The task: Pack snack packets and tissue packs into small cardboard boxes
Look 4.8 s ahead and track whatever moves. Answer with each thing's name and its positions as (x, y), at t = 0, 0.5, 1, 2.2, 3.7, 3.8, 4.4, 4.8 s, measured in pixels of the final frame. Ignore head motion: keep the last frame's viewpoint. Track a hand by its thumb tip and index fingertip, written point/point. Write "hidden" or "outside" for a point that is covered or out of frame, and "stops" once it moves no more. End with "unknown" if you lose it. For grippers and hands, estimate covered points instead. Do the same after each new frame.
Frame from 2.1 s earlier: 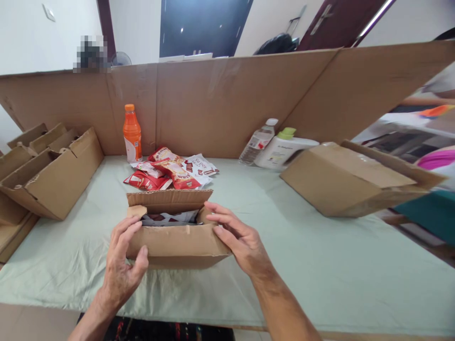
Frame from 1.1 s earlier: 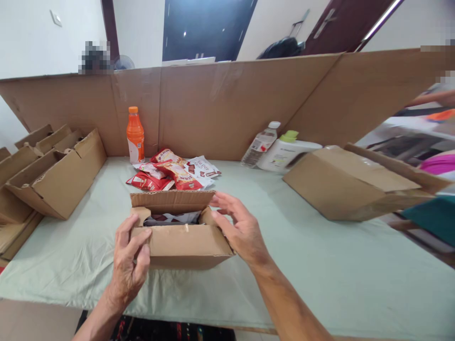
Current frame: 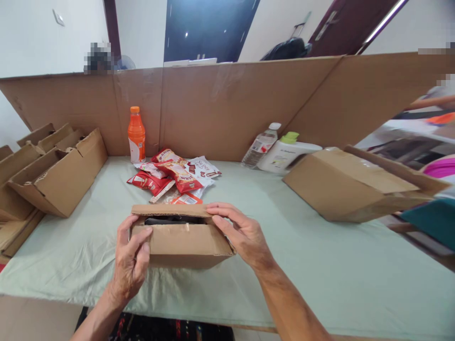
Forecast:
taped cardboard box: (180, 237) (183, 242) (181, 242) (186, 243) (235, 241) (231, 238) (233, 241) (308, 237)
left hand: (142, 241)/(152, 233) (140, 241)/(151, 234) (140, 243)/(151, 234) (140, 245)/(149, 233) (140, 246)/(147, 232) (141, 246)/(148, 232) (153, 242)/(160, 227) (162, 234)/(169, 220)
right hand: (213, 216)/(205, 215) (213, 219)/(204, 221) (215, 224)/(205, 217) (218, 226)/(206, 216) (223, 232)/(210, 217) (224, 234)/(212, 218) (242, 310)/(236, 243) (238, 280)/(241, 240)

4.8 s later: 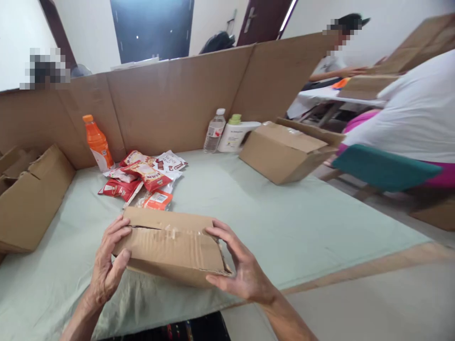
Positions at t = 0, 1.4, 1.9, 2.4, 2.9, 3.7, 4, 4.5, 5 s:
taped cardboard box: (173, 246) (379, 223) hidden hidden hidden (318, 197) stops
long cardboard box with ragged flaps: (30, 201) (30, 201) (30, 201) (30, 201) (28, 216) (119, 282) (123, 279) (144, 254) (142, 257)
orange Squirrels snack packet: (153, 200) (153, 200) (153, 200) (153, 200) (153, 200) (153, 200) (138, 211) (197, 222) (198, 200)
left hand: (126, 248)/(132, 232) (349, 168)/(355, 163) (247, 222)/(258, 214) (133, 257)/(142, 250) (8, 229)/(4, 215) (33, 335)/(49, 340) (43, 318)/(62, 322) (82, 278)/(95, 285) (67, 290)/(78, 267)
right hand: (206, 272)/(203, 231) (421, 219)/outside unknown

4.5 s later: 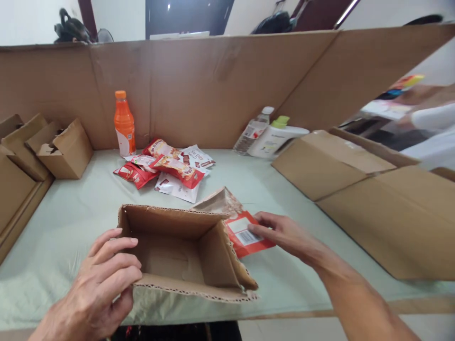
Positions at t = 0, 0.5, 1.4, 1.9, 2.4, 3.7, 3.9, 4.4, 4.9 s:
long cardboard box with ragged flaps: (181, 251) (178, 254) (178, 254) (178, 254) (185, 253) (191, 256) (190, 256) (188, 254) (181, 253)
orange Squirrels snack packet: (235, 224) (245, 202) (275, 261) hidden hidden (172, 242) stops
white chocolate-print snack pouch: (177, 187) (177, 187) (177, 187) (177, 187) (177, 187) (177, 187) (181, 181) (196, 166) (262, 184)
left hand: (124, 272)/(143, 284) (118, 289)/(135, 266) (197, 223)/(182, 233) (140, 261)/(131, 216) (137, 279)/(149, 279) (153, 277)/(156, 281) (148, 279)/(157, 281) (154, 276)/(156, 285) (156, 225)/(151, 240)
right hand: (240, 225)/(250, 230) (260, 205)/(258, 209) (351, 258)/(251, 202) unknown

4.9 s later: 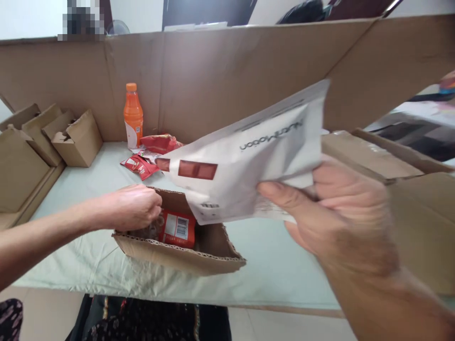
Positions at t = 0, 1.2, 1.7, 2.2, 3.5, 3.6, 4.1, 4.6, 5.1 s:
white chocolate-print snack pouch: (245, 166) (202, 233) (164, 247) (172, 247) (172, 247) (172, 247) (172, 247) (172, 247) hidden
white chocolate-print snack pouch: (188, 172) (188, 172) (188, 172) (188, 172) (215, 187) (179, 219) (166, 245) (174, 233) hidden
right hand: (252, 183)/(255, 178) (242, 237)/(227, 244) (193, 262)/(181, 273) (205, 167)/(206, 169) (242, 215)/(231, 211) (220, 223)/(201, 222) (193, 238)/(182, 243) (220, 241)/(204, 242) (224, 230)/(206, 215)

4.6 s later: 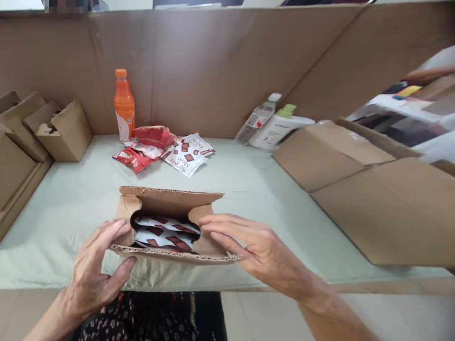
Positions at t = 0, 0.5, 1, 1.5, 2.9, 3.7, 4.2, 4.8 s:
long cardboard box with ragged flaps: (171, 227) (172, 232) (169, 231) (167, 220) (313, 145) (302, 155) stops
small cardboard box with notched flaps: (61, 132) (61, 132) (61, 132) (61, 132) (61, 132) (61, 132) (66, 136) (153, 197)
left hand: (124, 250)/(122, 221) (123, 233)/(115, 204) (127, 226)/(137, 212) (121, 234)/(130, 210) (274, 175)/(287, 151) (144, 203)/(149, 193) (70, 138)/(65, 135) (117, 225)/(126, 226)
right hand: (216, 233)/(200, 234) (220, 221)/(201, 207) (207, 268)/(196, 229) (203, 256)/(195, 223) (318, 158)/(335, 146) (186, 218)/(181, 207) (185, 221)/(181, 208) (204, 205)/(191, 190)

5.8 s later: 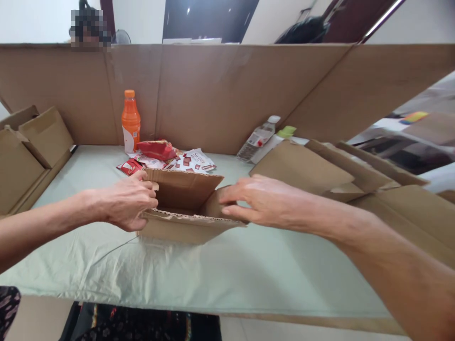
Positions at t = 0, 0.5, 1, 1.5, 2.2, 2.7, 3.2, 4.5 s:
small cardboard box with notched flaps: (181, 207) (178, 211) (180, 213) (176, 210) (184, 207) (183, 207) (181, 211) (172, 222)
white Super Meal snack pouch: (186, 164) (186, 164) (186, 164) (186, 164) (186, 164) (206, 172) hidden hidden
large red snack bag: (156, 150) (156, 150) (156, 150) (156, 150) (156, 150) (156, 150) (156, 150) (174, 204)
left hand: (142, 221)/(141, 223) (192, 196)/(174, 211) (151, 217)/(149, 207) (142, 222)/(140, 211) (144, 237)/(151, 203) (144, 236)/(151, 203) (145, 238)/(150, 206) (146, 227)/(145, 179)
right hand: (220, 204)/(225, 209) (218, 217)/(207, 217) (210, 221)/(203, 212) (206, 220)/(202, 213) (201, 176)/(202, 169) (213, 186)/(215, 191) (201, 170)/(200, 169) (197, 198)/(187, 198)

